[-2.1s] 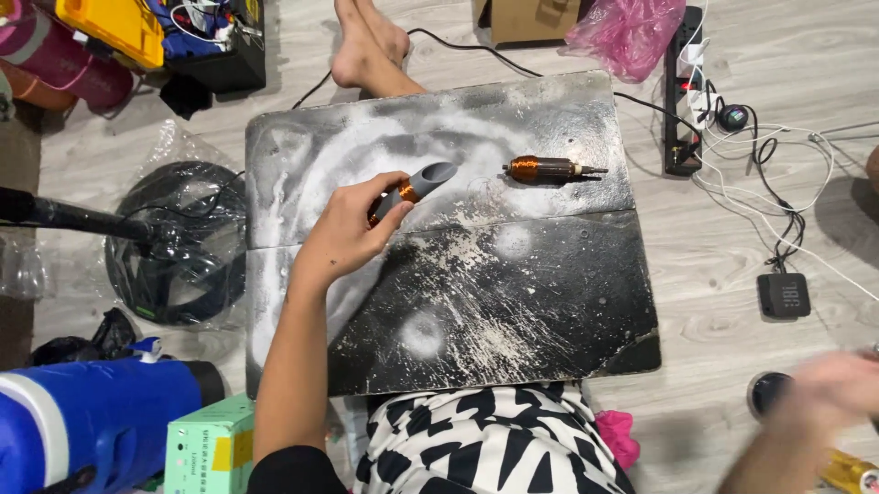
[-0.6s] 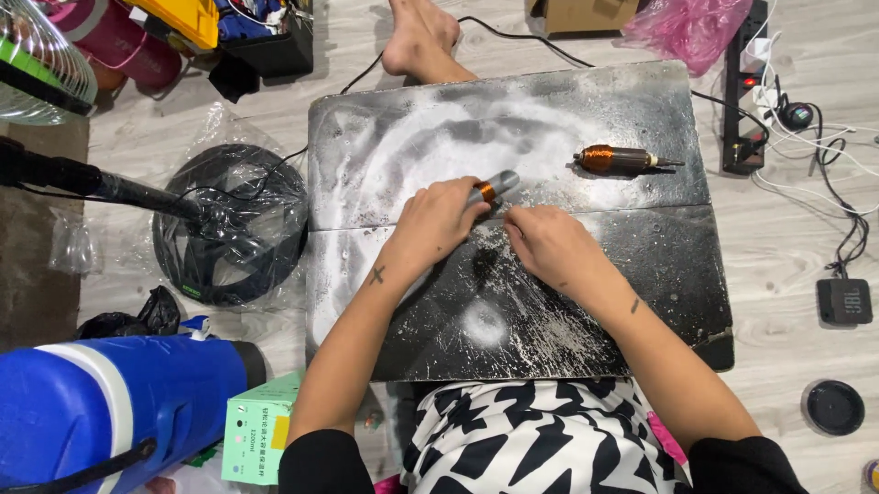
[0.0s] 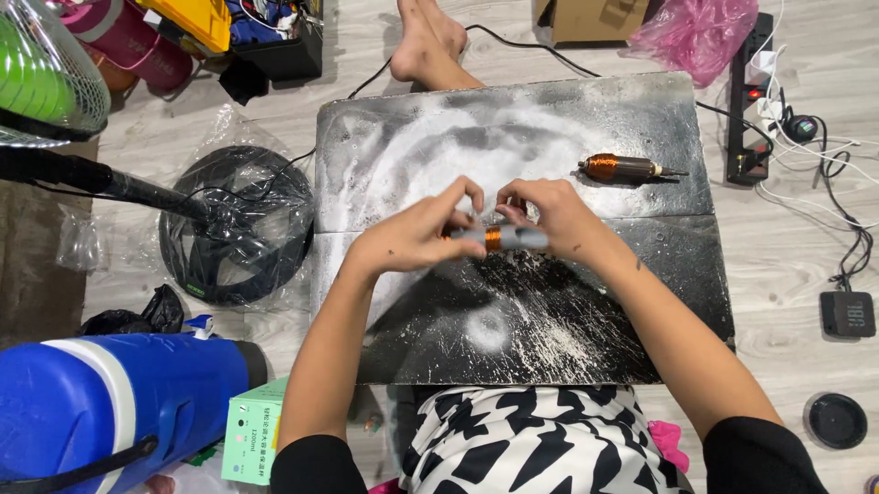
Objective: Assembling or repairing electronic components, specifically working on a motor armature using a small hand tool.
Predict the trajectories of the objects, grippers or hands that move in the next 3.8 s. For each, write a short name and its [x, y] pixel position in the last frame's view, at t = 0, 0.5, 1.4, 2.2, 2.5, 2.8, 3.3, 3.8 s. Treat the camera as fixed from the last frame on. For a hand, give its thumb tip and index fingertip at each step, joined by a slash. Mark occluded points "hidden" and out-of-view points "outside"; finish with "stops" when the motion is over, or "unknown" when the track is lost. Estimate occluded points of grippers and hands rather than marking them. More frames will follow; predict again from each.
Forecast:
gray plastic tube wound with copper wire: [492, 239] [481, 207] [492, 153] [531, 157] [530, 162] [531, 161] [529, 155] [491, 120]
left hand: [484, 247]/[481, 211] [484, 222]/[482, 196] [499, 167]/[487, 152] [545, 156]/[534, 130] [544, 161]/[532, 134] [545, 162]/[533, 135] [540, 158]/[530, 129] [468, 135]/[479, 107]
right hand: [504, 214]/[499, 204] [506, 228]/[502, 220] [514, 197]/[519, 162] [559, 164]/[552, 139] [555, 168]/[551, 139] [555, 165]/[551, 140] [559, 169]/[557, 142] [401, 380]/[378, 370]

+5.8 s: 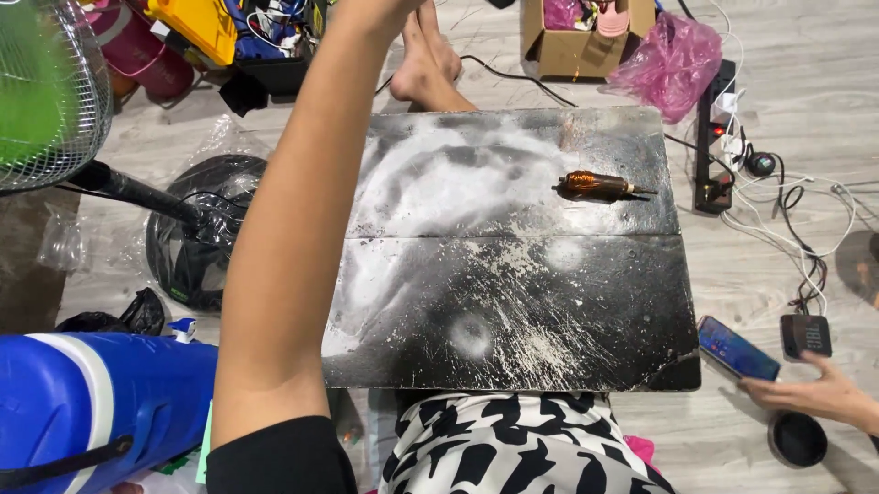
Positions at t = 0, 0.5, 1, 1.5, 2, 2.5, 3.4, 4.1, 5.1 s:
gray plastic tube wound with copper wire: hidden hidden hidden [491, 127] [495, 161] [493, 159] [495, 207] [488, 204] [503, 260]

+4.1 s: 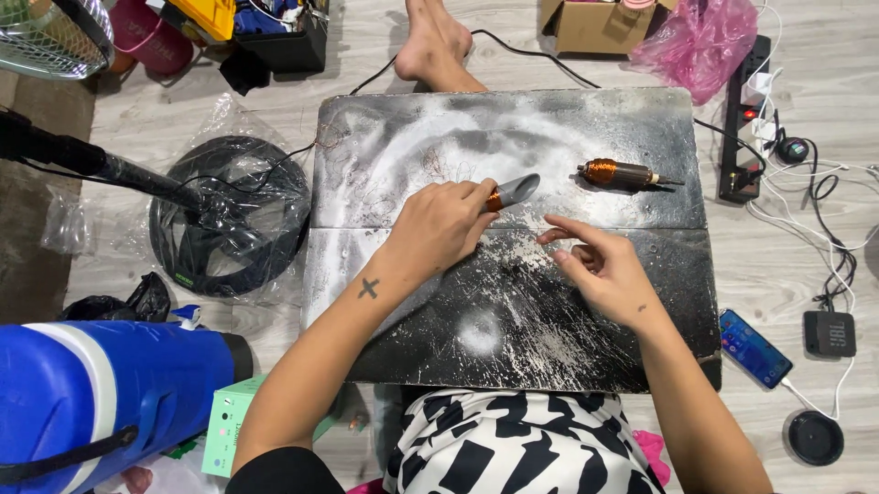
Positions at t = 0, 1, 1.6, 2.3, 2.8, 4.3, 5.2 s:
gray plastic tube wound with copper wire: [492, 199] [508, 256] [511, 272] [492, 282] [495, 284] [487, 299] [487, 299]
motor armature with copper windings: [624, 174] [624, 174] [624, 174] [624, 174] [624, 176] [641, 160] [622, 173]
left hand: [490, 212]/[489, 181] [500, 258]/[506, 236] [500, 267]/[509, 254] [512, 300]/[518, 273] [509, 306]/[513, 274] [569, 168]/[595, 116] [609, 200]/[632, 144]
right hand: [556, 255]/[545, 220] [545, 282]/[521, 273] [541, 267]/[531, 264] [531, 266]/[526, 255] [628, 188]/[621, 150] [601, 175]/[622, 134] [605, 195]/[600, 173]

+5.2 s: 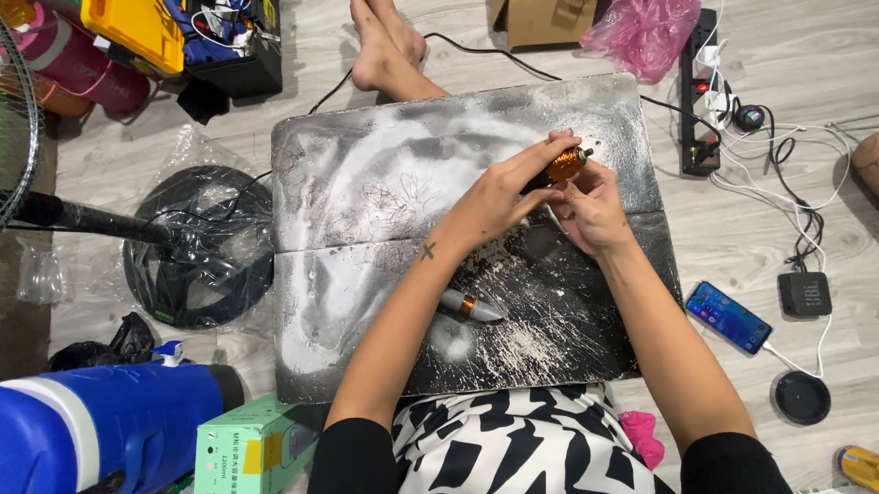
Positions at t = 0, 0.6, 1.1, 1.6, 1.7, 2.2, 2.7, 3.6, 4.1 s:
motor armature with copper windings: [552, 169] [543, 168] [507, 140] [468, 138] [468, 138] [508, 171] [521, 200] [523, 200] [513, 253]
left hand: [562, 190]/[575, 134] [536, 173]/[556, 137] [509, 152]/[520, 101] [491, 151]/[483, 96] [492, 149]/[486, 97] [518, 180]/[524, 138] [529, 220]/[546, 173] [529, 213]/[509, 164] [504, 259]/[515, 212]
right hand: [558, 185]/[552, 164] [606, 141]/[570, 117] [567, 192]/[547, 171] [586, 198]/[575, 215] [587, 195]/[576, 212] [550, 222]/[549, 160] [559, 209]/[543, 198] [543, 223]/[532, 216] [542, 229]/[535, 227]

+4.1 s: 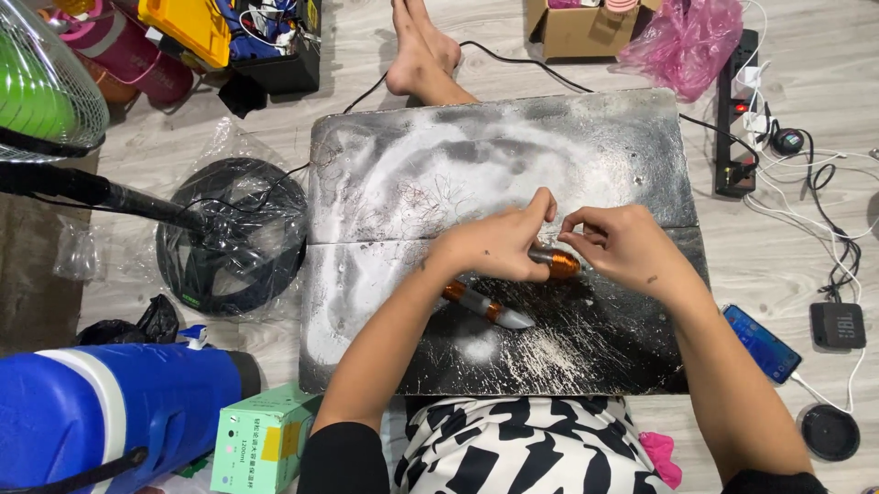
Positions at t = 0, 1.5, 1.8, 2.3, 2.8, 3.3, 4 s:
motor armature with copper windings: [545, 259] [517, 248] [512, 230] [501, 203] [486, 187] [477, 182] [514, 249]
left hand: [536, 265]/[549, 220] [517, 266]/[521, 238] [514, 248]/[512, 211] [522, 218]/[510, 189] [498, 191]/[498, 181] [489, 184]/[494, 173] [530, 266]/[513, 226]
right hand: [574, 238]/[567, 236] [540, 208]/[534, 201] [539, 211]/[537, 202] [532, 215]/[528, 209] [537, 205]/[530, 207] [540, 200]/[528, 201] [544, 197]/[540, 195]

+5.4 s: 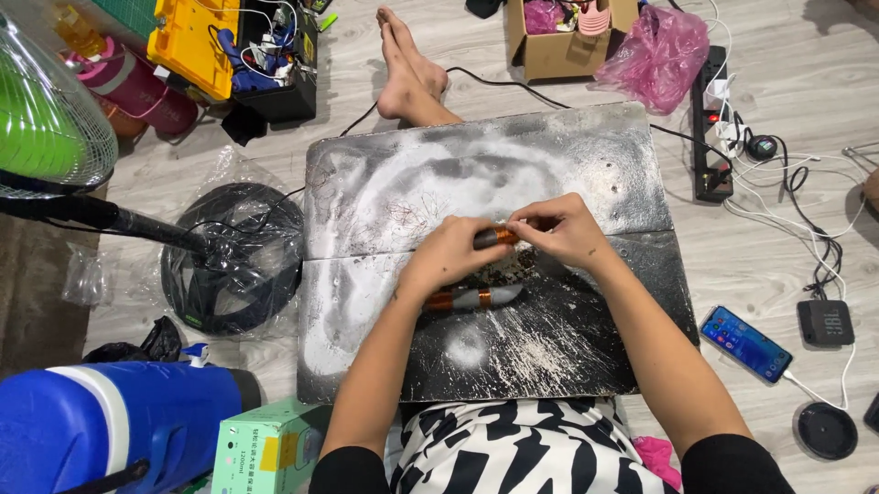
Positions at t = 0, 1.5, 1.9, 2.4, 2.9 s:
motor armature with copper windings: [490, 237] [491, 222] [485, 206] [517, 215] [514, 191]
left hand: [506, 251]/[494, 238] [496, 232]/[491, 206] [496, 211]/[485, 186] [517, 219]/[533, 199] [512, 190]/[530, 193]
right hand: [514, 224]/[508, 221] [509, 225]/[506, 220] [516, 218]/[512, 213] [543, 209]/[541, 202] [557, 202]/[559, 200]

